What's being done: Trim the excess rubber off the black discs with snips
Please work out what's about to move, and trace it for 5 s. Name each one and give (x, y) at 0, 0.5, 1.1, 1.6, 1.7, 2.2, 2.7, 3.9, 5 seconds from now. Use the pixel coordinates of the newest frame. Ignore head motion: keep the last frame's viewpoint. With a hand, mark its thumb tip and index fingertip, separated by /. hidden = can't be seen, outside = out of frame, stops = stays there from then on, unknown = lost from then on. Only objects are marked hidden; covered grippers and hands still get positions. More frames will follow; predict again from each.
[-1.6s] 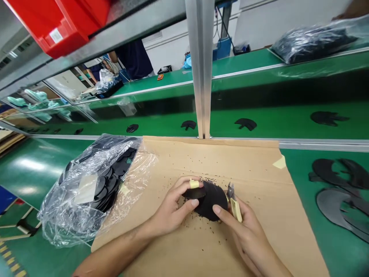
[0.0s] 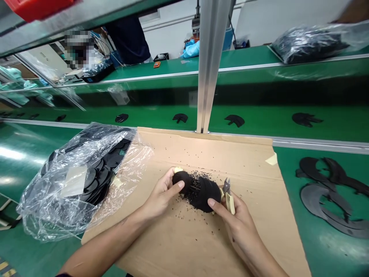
yellow-handled snips: (229, 196) (227, 197) (224, 198) (221, 204) (221, 203) (219, 213) (219, 216) (220, 209) (211, 202)
black oval rubber disc: (182, 182) (188, 189) (191, 191) (193, 192) (193, 192) (191, 198) (190, 206) stops
black curved notched rubber piece: (207, 194) (206, 194) (205, 195) (204, 198) (204, 197) (199, 201) (198, 208) (196, 203) (196, 207)
left hand: (187, 180)/(184, 178) (190, 189)/(187, 184) (191, 191)/(186, 183) (192, 189)/(193, 186) (192, 189)/(194, 183) (195, 204)/(201, 187) (196, 207)/(201, 195) (192, 203)/(201, 190) (197, 208)/(201, 201)
right hand: (208, 194)/(213, 198) (205, 195)/(208, 194) (205, 196)/(205, 195) (200, 198)/(201, 191) (200, 199)/(200, 191) (209, 205)/(202, 200) (207, 206)/(199, 204) (208, 202)/(201, 195) (223, 196)/(211, 190)

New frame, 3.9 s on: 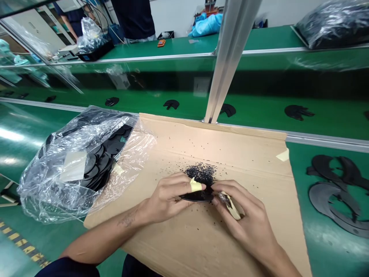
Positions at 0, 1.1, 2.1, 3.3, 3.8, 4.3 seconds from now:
yellow-handled snips: (229, 205) (217, 196) (224, 199) (222, 200) (231, 200) (236, 199)
black oval rubber disc: (196, 196) (199, 198) (207, 197) (208, 203) (205, 194) (204, 165)
black curved notched rubber piece: (203, 197) (205, 200) (212, 199) (215, 206) (212, 196) (211, 166)
left hand: (199, 196)/(210, 185) (203, 201)/(208, 195) (196, 193)/(209, 187) (199, 200)/(212, 194) (203, 195)/(206, 187) (202, 151)/(205, 151)
right hand: (216, 197)/(209, 190) (230, 191)/(217, 184) (227, 193)/(215, 185) (231, 192)/(219, 188) (217, 194)/(215, 186) (233, 191)/(225, 177)

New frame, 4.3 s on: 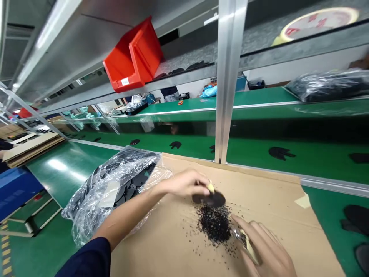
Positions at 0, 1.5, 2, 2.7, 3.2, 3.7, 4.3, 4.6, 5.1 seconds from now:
yellow-handled snips: (245, 243) hidden hidden (252, 237) (245, 241) (241, 241) (234, 255) stops
black oval rubber disc: (208, 199) (172, 155) stops
black curved notched rubber piece: (213, 200) (173, 155) stops
black curved notched rubber piece: (176, 144) (211, 259) (219, 247) (228, 234) (227, 235) (224, 233) (211, 239) stops
black oval rubber disc: hidden hidden hidden (178, 200) (215, 229) (211, 230) (204, 238) (206, 239) (207, 238)
left hand: (209, 189)/(212, 190) (209, 256)/(214, 244) (175, 201)/(173, 207) (176, 198)/(179, 191) (211, 222)/(207, 218) (210, 224)/(215, 221) (212, 240)/(214, 230) (209, 238)/(214, 230) (209, 238)/(216, 231)

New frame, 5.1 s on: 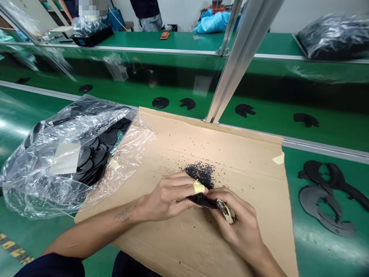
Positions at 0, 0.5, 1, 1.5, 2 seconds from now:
yellow-handled snips: (225, 211) (226, 211) (219, 205) (217, 203) (229, 204)
black curved notched rubber piece: (205, 202) (202, 201) (201, 200) (201, 203) (200, 189)
black oval rubber disc: (198, 199) (195, 199) (195, 199) (196, 201) (193, 186)
left hand: (201, 200)/(209, 194) (205, 204)/(209, 193) (199, 199)/(208, 194) (201, 202)/(209, 197) (198, 186)/(198, 179)
right hand: (211, 201)/(207, 200) (208, 200)/(206, 201) (218, 196)/(209, 188) (219, 196)/(211, 187) (211, 196)/(210, 187)

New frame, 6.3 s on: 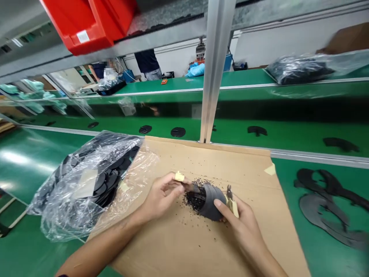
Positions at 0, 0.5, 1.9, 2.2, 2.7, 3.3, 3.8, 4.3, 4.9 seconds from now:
yellow-handled snips: (232, 202) (229, 202) (222, 208) (221, 210) (222, 219) (220, 221) (219, 222) (220, 217) (216, 225)
black curved notched rubber piece: (212, 202) (211, 203) (206, 204) (205, 204) (203, 209) (200, 211) (200, 214) (197, 209) (192, 231)
black oval rubber disc: (188, 186) (190, 193) (194, 200) (194, 200) (193, 206) (192, 209) (193, 212) (190, 208) (178, 223)
left hand: (184, 184)/(186, 183) (186, 190)/(187, 183) (192, 197)/(196, 187) (193, 198)/(198, 190) (196, 211)/(201, 191) (195, 211)/(203, 199) (195, 211)/(203, 201) (197, 213)/(202, 201) (197, 220)/(199, 222)
right hand: (215, 195)/(213, 197) (211, 198)/(211, 199) (201, 205)/(204, 201) (201, 208)/(204, 205) (208, 211)/(203, 208) (207, 214)/(201, 210) (206, 214)/(201, 211) (204, 212)/(202, 208) (204, 219)/(201, 224)

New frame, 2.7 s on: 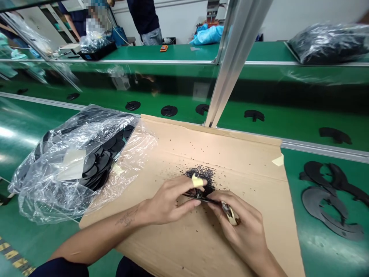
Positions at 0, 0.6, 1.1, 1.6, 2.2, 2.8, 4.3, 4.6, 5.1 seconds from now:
yellow-handled snips: (229, 213) (226, 214) (225, 215) (228, 212) (222, 218) (224, 206) (221, 206) (220, 224) (216, 203)
black curved notched rubber piece: (208, 200) (205, 203) (205, 206) (201, 201) (195, 223) (200, 200) (201, 199) (204, 202) (206, 208)
black oval rubber disc: (197, 197) (196, 200) (197, 204) (194, 199) (179, 214) (193, 199) (192, 196) (198, 199) (199, 204)
left hand: (200, 201)/(208, 181) (200, 203)/(210, 192) (200, 204)/(211, 194) (202, 205)/(209, 193) (201, 212)/(202, 212) (200, 203)/(206, 193) (196, 197)/(198, 190) (187, 190)/(202, 189) (193, 197)/(207, 193)
right hand: (212, 202)/(208, 200) (211, 205)/(206, 201) (210, 205)/(205, 202) (209, 204)/(207, 200) (208, 211)/(205, 216) (217, 197)/(210, 191) (212, 198)/(208, 193) (215, 207)/(206, 206) (219, 197)/(208, 190)

